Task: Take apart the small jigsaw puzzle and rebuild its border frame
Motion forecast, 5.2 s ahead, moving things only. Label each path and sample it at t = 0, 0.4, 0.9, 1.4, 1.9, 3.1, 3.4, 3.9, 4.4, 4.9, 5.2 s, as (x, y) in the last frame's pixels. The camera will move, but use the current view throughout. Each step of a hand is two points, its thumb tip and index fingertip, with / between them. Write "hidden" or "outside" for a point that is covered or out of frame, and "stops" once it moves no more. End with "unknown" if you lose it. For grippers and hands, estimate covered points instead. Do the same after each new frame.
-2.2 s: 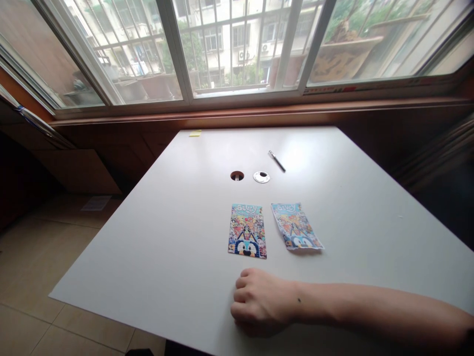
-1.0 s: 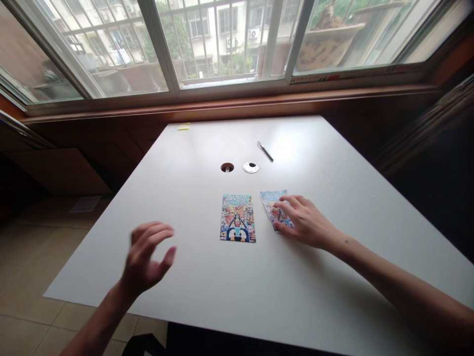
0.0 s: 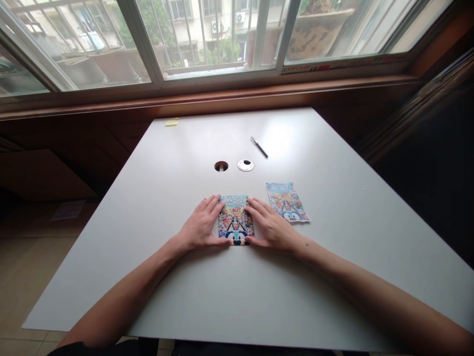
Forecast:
small colorful jigsaw puzzle: (236, 220) (236, 220) (236, 220) (236, 220) (236, 220) (236, 225) (236, 228) (235, 227) (235, 224) (236, 230) (235, 233)
left hand: (231, 245)/(226, 203) (232, 246)/(228, 204) (232, 247)/(228, 204) (232, 245)/(228, 205) (232, 243)/(228, 204) (239, 217)/(239, 200) (231, 205)/(235, 206) (235, 200)/(240, 202) stops
right hand: (248, 238)/(244, 209) (247, 238)/(244, 209) (247, 239)/(244, 210) (247, 241)/(243, 211) (246, 238)/(242, 209) (244, 206)/(242, 200) (246, 204)/(242, 204) (240, 201)/(240, 204) (241, 198)/(240, 205) (237, 205)/(239, 206) (237, 201)/(242, 204)

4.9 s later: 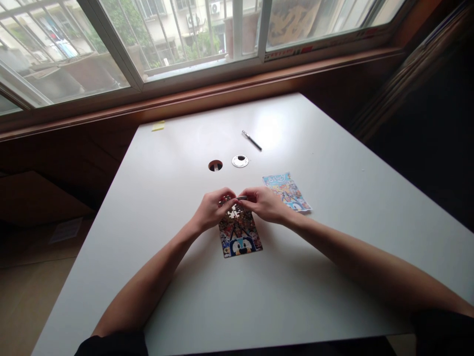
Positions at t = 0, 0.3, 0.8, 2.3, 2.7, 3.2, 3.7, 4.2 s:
left hand: (238, 201)/(237, 200) (236, 200)/(236, 201) (233, 194)/(229, 193) (240, 207)/(238, 199) (233, 207)/(235, 199) (230, 224)/(230, 216) (230, 234)/(225, 226) (228, 211)/(237, 209)
right hand: (237, 203)/(239, 204) (236, 200)/(242, 203) (240, 203)/(242, 199) (239, 201)/(240, 204) (244, 202)/(247, 205) (242, 218)/(240, 209) (243, 234)/(239, 219) (240, 213)/(239, 210)

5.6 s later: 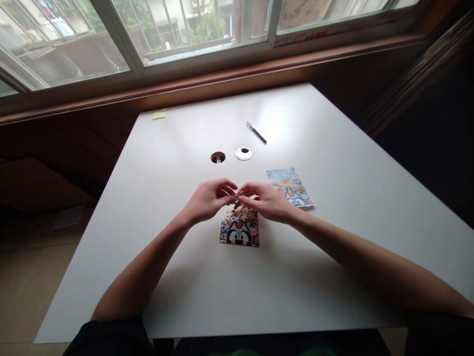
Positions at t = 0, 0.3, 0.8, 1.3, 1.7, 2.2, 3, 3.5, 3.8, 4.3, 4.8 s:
small colorful jigsaw puzzle: (239, 223) (239, 224) (239, 221) (239, 220) (240, 218) (240, 220) (240, 210) (240, 210) (240, 210) (241, 212) (246, 216)
left hand: (237, 199)/(238, 193) (236, 198)/(238, 192) (234, 219)/(232, 214) (231, 232)/(228, 218) (232, 242)/(227, 221) (232, 240)/(233, 219) (237, 208)/(235, 213) (232, 198)/(238, 197) (240, 203)/(239, 195) (239, 205)/(243, 193) (237, 234)/(248, 227)
right hand: (238, 199)/(237, 199) (242, 192)/(243, 198) (251, 218)/(252, 209) (249, 207)/(246, 206) (249, 222)/(247, 210) (253, 229)/(245, 215) (245, 213)/(242, 212) (242, 200)/(248, 207) (242, 202)/(242, 204) (241, 203)/(242, 202) (255, 205)/(243, 204)

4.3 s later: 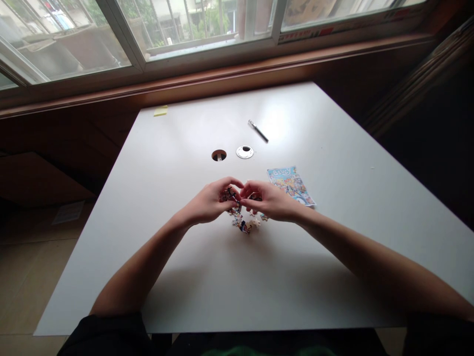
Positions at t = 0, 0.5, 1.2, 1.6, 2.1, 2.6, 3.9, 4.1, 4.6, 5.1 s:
left hand: (240, 203)/(244, 192) (237, 233)/(248, 226) (239, 200)/(241, 201) (241, 199)/(240, 200) (235, 209)/(238, 199) (239, 201)/(236, 208) (235, 222)/(238, 200) (233, 208)/(234, 210) (220, 196)/(233, 196) (243, 253)/(248, 203)
right hand: (241, 202)/(242, 200) (256, 204)/(243, 203) (243, 203)/(248, 203) (242, 201)/(248, 206) (251, 200)/(244, 197) (242, 206)/(242, 201) (249, 217)/(240, 202) (246, 208)/(243, 207) (250, 196)/(245, 195) (263, 199)/(254, 193)

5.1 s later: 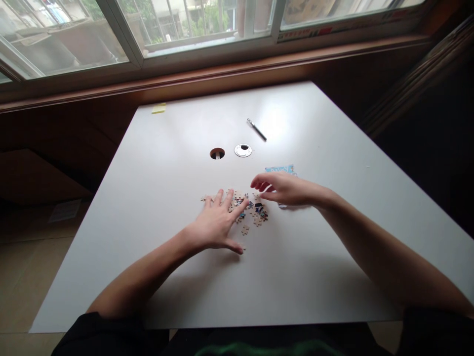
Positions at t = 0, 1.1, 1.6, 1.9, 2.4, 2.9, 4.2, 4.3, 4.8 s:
small colorful jigsaw puzzle: (241, 210) (235, 208) (235, 208) (239, 205) (242, 206) (205, 212) (163, 211) (165, 217) (162, 217)
printed reference picture sheet: (284, 175) (284, 175) (284, 175) (284, 175) (284, 186) (265, 181) (157, 188) (157, 192) (156, 196)
left hand: (241, 251)/(246, 201) (209, 224)/(221, 200) (225, 218)/(220, 203) (258, 228)/(255, 195) (252, 218)/(255, 200) (215, 217)/(222, 202) (174, 211)/(178, 199) (177, 215)/(179, 203) (172, 212)/(176, 206)
right hand: (261, 197)/(253, 191) (256, 198)/(249, 198) (258, 208)/(249, 202) (279, 182)/(277, 178) (291, 202)/(285, 192) (276, 189)/(271, 183) (276, 200)/(270, 195) stops

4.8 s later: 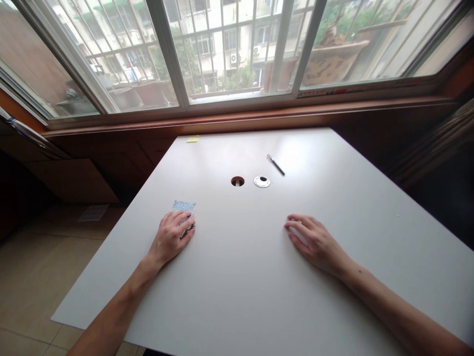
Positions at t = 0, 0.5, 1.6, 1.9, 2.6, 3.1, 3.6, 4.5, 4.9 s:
small colorful jigsaw puzzle: (187, 230) (183, 231) (183, 231) (183, 231) (183, 231) (183, 231) (184, 228) (249, 248) (243, 244)
printed reference picture sheet: (182, 211) (179, 218) (186, 211) (183, 212) (257, 208) (279, 205) (277, 205) (280, 207) (280, 207)
left hand: (192, 229)/(195, 224) (248, 272)/(246, 233) (201, 220)/(193, 215) (188, 216)/(180, 218) (267, 226)/(270, 219) (184, 225)/(180, 206) (190, 225)/(191, 220) (250, 229)/(257, 232) (231, 234)/(235, 236)
right hand: (293, 234)/(286, 228) (266, 267)/(262, 231) (276, 254)/(269, 232) (275, 250)/(270, 241) (269, 214)/(262, 211) (288, 209)/(283, 203) (282, 214)/(280, 205) (261, 248)/(257, 238) (264, 245)/(259, 239)

